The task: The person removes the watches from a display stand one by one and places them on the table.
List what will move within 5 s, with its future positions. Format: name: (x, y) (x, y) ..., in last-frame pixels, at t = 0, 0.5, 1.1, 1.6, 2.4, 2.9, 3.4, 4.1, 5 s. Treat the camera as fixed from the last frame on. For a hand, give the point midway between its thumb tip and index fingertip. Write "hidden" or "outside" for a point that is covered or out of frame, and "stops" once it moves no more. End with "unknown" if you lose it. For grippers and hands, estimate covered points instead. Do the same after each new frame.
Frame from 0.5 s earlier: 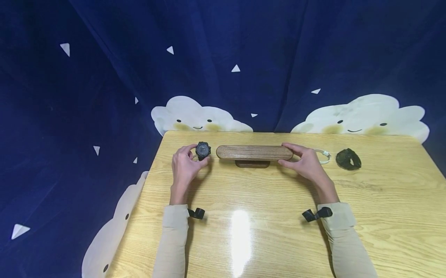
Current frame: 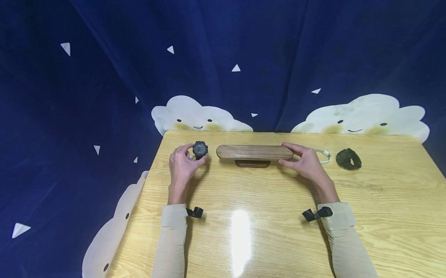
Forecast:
black wristwatch: (200, 150) (197, 149) (193, 150) (189, 150) (178, 153) stops
left hand: (202, 151) (199, 151) (196, 151) (191, 151) (181, 153) (179, 155) stops

